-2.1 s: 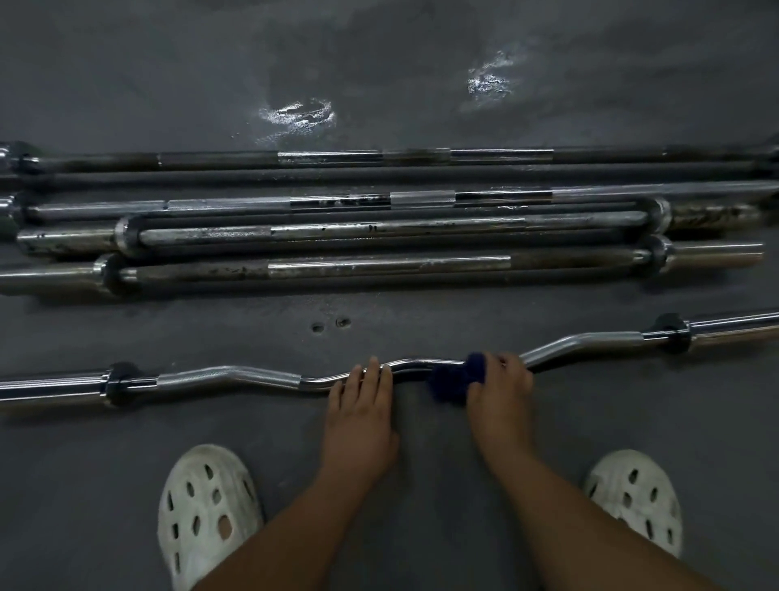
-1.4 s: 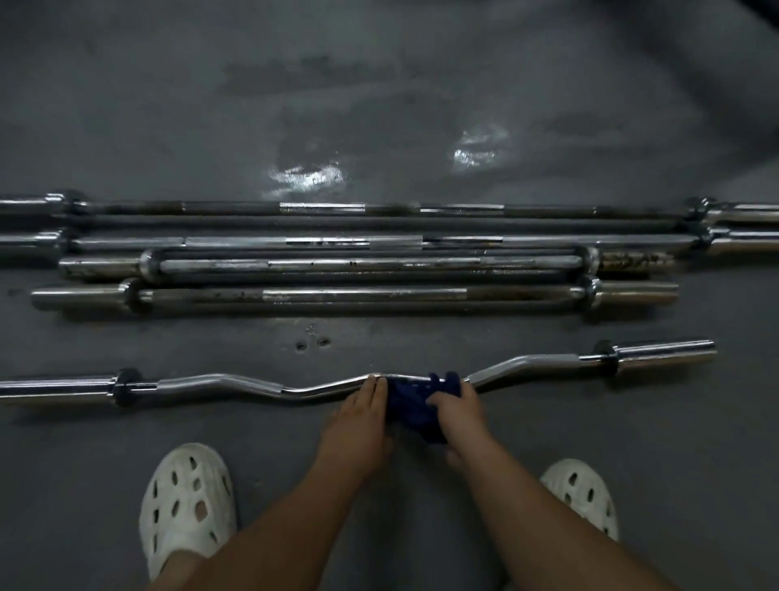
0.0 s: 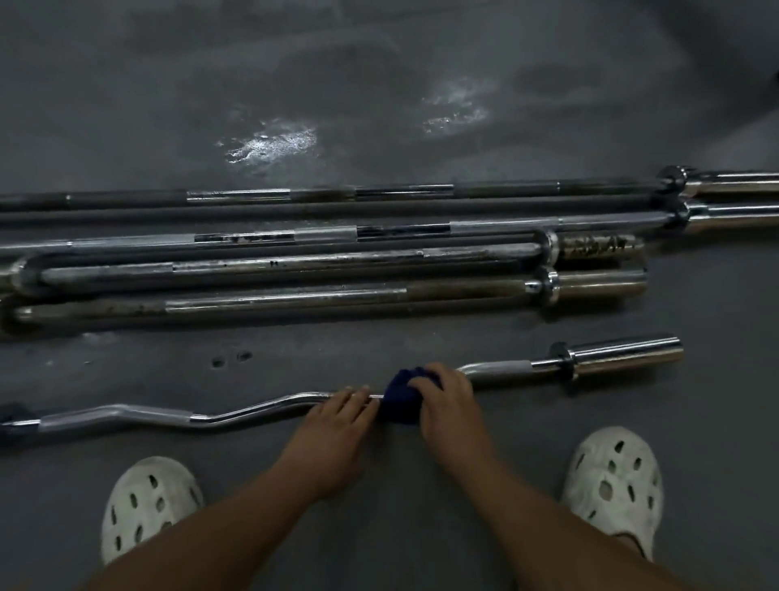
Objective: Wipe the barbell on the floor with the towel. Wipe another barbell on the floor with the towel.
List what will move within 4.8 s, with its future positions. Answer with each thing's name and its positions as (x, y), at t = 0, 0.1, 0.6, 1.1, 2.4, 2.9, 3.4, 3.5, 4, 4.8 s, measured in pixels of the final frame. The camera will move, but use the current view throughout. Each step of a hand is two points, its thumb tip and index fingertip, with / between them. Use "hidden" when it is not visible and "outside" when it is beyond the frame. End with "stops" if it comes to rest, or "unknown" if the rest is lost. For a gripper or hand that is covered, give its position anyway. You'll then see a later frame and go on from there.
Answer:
blue towel: (404, 395) (397, 399) (408, 399) (447, 397) (576, 351) (526, 263) (506, 281) (494, 277) (510, 287) (487, 302)
short straight barbell with plain chrome sleeves: (288, 300) (288, 300) (288, 300) (288, 300) (288, 300) (299, 297) (301, 306) (302, 305) (303, 304) (308, 318)
left hand: (361, 464)/(373, 402) (363, 459)/(378, 391) (405, 435)/(385, 392) (377, 472)/(376, 415) (469, 375)/(472, 300) (436, 334)/(436, 278) (436, 345)/(428, 294) (438, 343)/(428, 293) (438, 339)/(428, 291) (446, 359)/(435, 311)
right hand: (420, 408)/(411, 383) (409, 416)/(397, 388) (428, 413)/(414, 377) (472, 414)/(459, 388) (592, 352)/(584, 328) (538, 267)/(541, 242) (504, 298)/(511, 275) (486, 294)/(488, 274) (512, 299)/(524, 288) (492, 298)/(492, 304)

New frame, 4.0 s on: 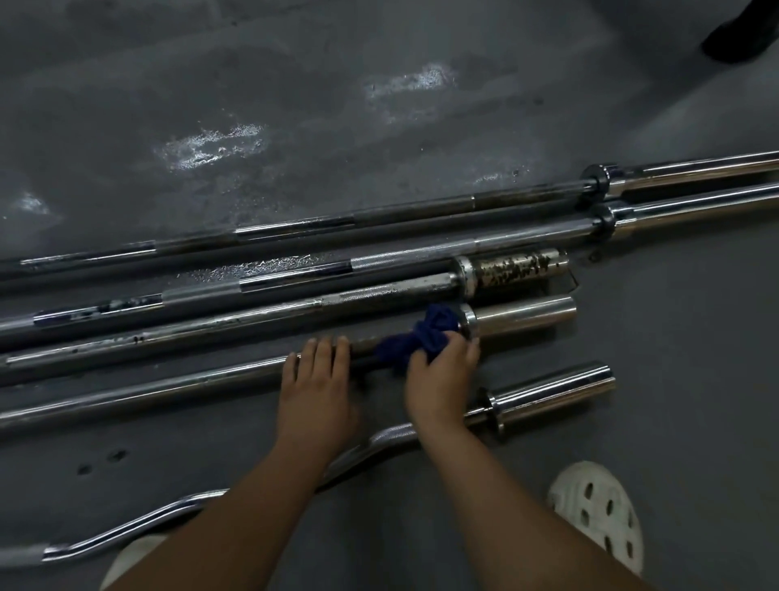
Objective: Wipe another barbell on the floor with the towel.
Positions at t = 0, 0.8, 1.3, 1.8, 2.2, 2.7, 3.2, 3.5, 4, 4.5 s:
blue towel: (421, 338) (396, 358) (387, 342) (415, 320) (369, 339) (389, 347) (378, 370) (375, 392) (381, 444) (335, 466)
chrome EZ curl bar: (211, 497) (211, 497) (211, 497) (211, 497) (211, 497) (211, 497) (211, 497) (206, 502) (198, 543) (195, 547)
short straight barbell with plain chrome sleeves: (183, 384) (188, 402) (187, 395) (183, 381) (182, 391) (178, 407) (175, 425) (165, 424) stops
left hand: (347, 406)/(334, 348) (354, 433)/(341, 372) (358, 411)/(342, 348) (344, 400)/(328, 340) (339, 422)/(329, 358) (345, 437)/(333, 367) (343, 464)/(332, 392) (342, 510)/(340, 449) (352, 575)/(345, 488) (241, 543)/(231, 510)
right hand: (424, 352)/(437, 337) (400, 355)/(404, 359) (384, 382)/(382, 349) (424, 369)/(427, 323) (374, 396)/(368, 357) (411, 392)/(412, 352) (395, 446)/(380, 404) (377, 460)/(365, 422) (396, 507)/(379, 471) (330, 542)/(309, 496)

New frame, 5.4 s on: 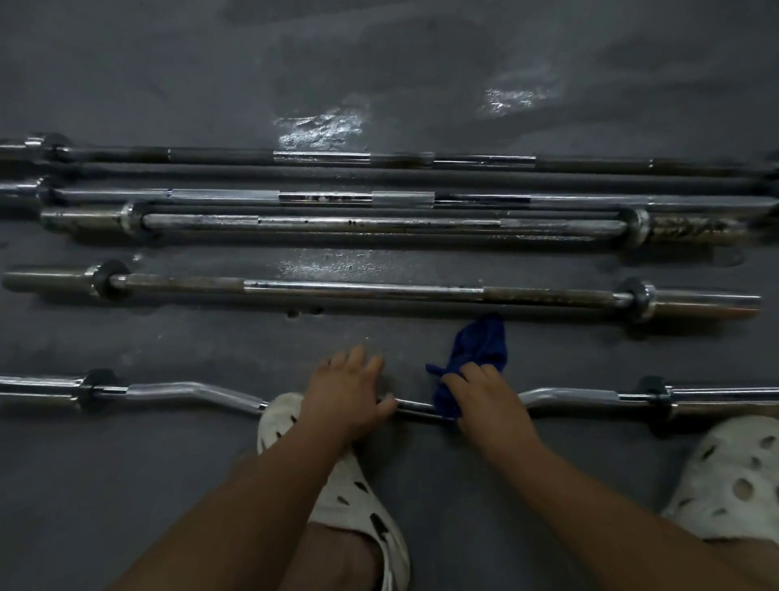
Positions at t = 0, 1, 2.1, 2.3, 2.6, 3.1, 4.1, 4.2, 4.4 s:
blue towel: (473, 355) (544, 309) (576, 304) (574, 299) (581, 300) (569, 272) (572, 279) (552, 290) (573, 286)
chrome EZ curl bar: (365, 403) (388, 396) stops
short straight barbell with plain chrome sleeves: (364, 290) (365, 292) (370, 291) (366, 285) (365, 290) (370, 284) (371, 265) stops
left hand: (394, 392)/(378, 363) (495, 340)/(481, 278) (488, 343)/(480, 283) (490, 337)/(483, 278) (488, 339)/(480, 282) (500, 347)/(478, 282) (502, 304)/(480, 253) stops
right hand: (459, 408)/(446, 380) (572, 311)/(569, 284) (574, 324)/(592, 280) (574, 323)/(591, 284) (609, 295)/(589, 279) (573, 288)/(568, 273) (549, 269)/(559, 284) (560, 270)/(555, 281) (561, 275)/(566, 284)

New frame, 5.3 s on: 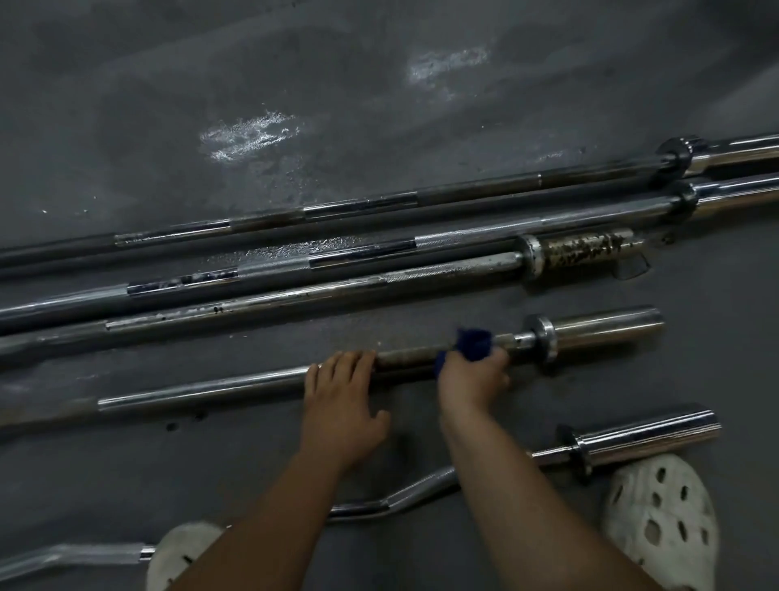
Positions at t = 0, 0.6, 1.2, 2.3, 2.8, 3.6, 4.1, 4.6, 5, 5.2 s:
blue towel: (470, 346) (429, 358) (441, 358) (494, 360) (465, 326) (469, 378) (464, 398) (472, 395) (456, 351) (456, 333)
short straight barbell with plain chrome sleeves: (241, 381) (240, 390) (243, 378) (244, 415) (239, 362) (239, 413) (239, 435) (241, 435) (236, 372) (236, 361)
left hand: (384, 415)/(371, 354) (383, 434)/(366, 356) (390, 414)/(369, 339) (387, 437)/(373, 373) (380, 393)/(357, 328) (373, 431)/(369, 388) (390, 482)/(369, 404) (394, 473)/(374, 400) (387, 409)/(361, 339) (377, 390)/(358, 328)
right hand: (451, 352)/(477, 344) (434, 375)/(437, 346) (445, 366)/(451, 341) (496, 391)/(496, 350) (453, 352)/(458, 324) (466, 389)/(476, 356) (448, 417)/(466, 384) (456, 414)/(476, 375) (452, 370)/(467, 322) (461, 350)/(471, 307)

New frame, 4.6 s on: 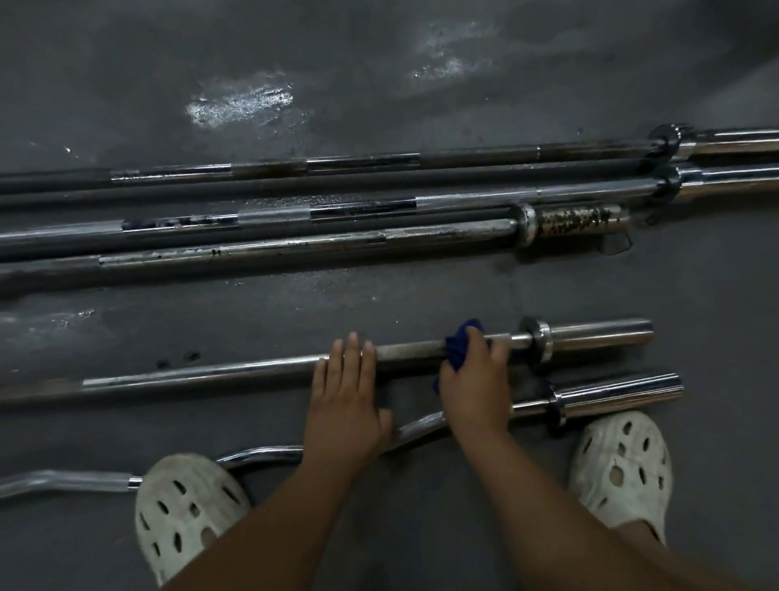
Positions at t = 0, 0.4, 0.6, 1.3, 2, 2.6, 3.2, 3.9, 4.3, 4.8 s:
blue towel: (460, 346) (447, 306) (448, 289) (475, 311) (464, 278) (394, 332) (485, 293) (444, 307) (466, 293) (475, 307)
short straight barbell with plain chrome sleeves: (235, 369) (233, 309) (233, 299) (233, 310) (234, 322) (238, 356) (235, 311) (234, 312) (232, 329) (236, 343)
left hand: (381, 415)/(365, 348) (378, 356)/(357, 289) (369, 338)/(355, 278) (373, 348)/(360, 285) (367, 359)/(360, 309) (376, 396)/(365, 333) (373, 362)/(362, 294) (371, 336)/(365, 297) (365, 350)/(365, 313) (383, 342)/(376, 329)
right hand: (444, 363)/(465, 329) (442, 324)/(459, 279) (452, 306)/(464, 266) (492, 302)/(495, 301) (462, 300)/(468, 278) (400, 363)/(387, 324) (479, 321)/(493, 279) (457, 325)/(456, 285) (477, 310)/(476, 273) (465, 321)/(469, 305)

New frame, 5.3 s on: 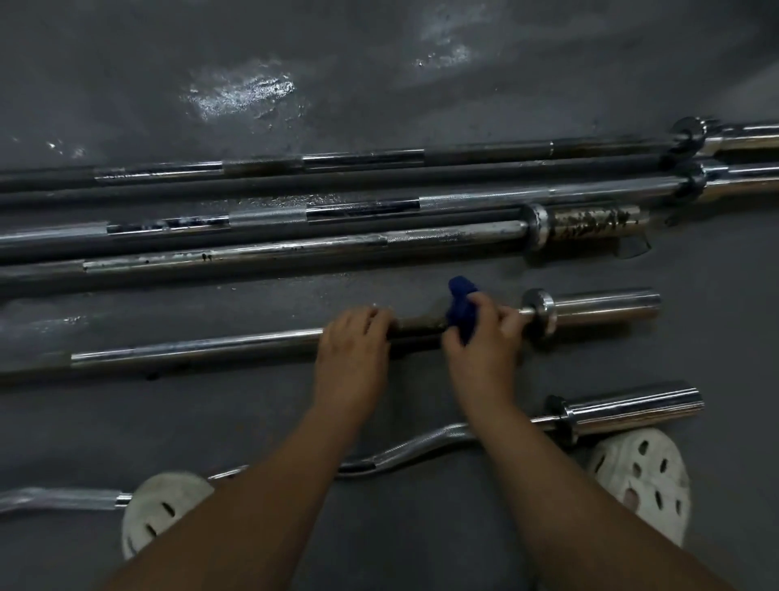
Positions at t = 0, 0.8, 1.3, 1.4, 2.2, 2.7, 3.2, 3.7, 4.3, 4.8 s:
blue towel: (461, 307) (431, 294) (468, 314) (495, 297) (432, 329) (433, 355) (453, 402) (469, 477) (488, 364) (463, 339)
short straight barbell with plain chrome sleeves: (229, 342) (239, 299) (237, 309) (238, 312) (236, 357) (234, 380) (221, 405) (166, 499) (220, 405) (227, 389)
left hand: (386, 350)/(387, 320) (404, 339)/(389, 268) (407, 347)/(392, 274) (408, 349)/(393, 276) (394, 383)/(399, 335) (390, 411)/(391, 340) (365, 449)/(368, 373) (369, 516)/(360, 412) (406, 453)/(393, 376) (389, 447)/(383, 371)
right hand: (452, 329)/(463, 300) (426, 311)/(433, 280) (468, 304)/(484, 297) (488, 299)/(505, 290) (426, 350)/(430, 318) (446, 377)/(454, 336) (455, 422)/(456, 399) (480, 504)/(488, 465) (499, 369)/(519, 345) (477, 363)/(469, 346)

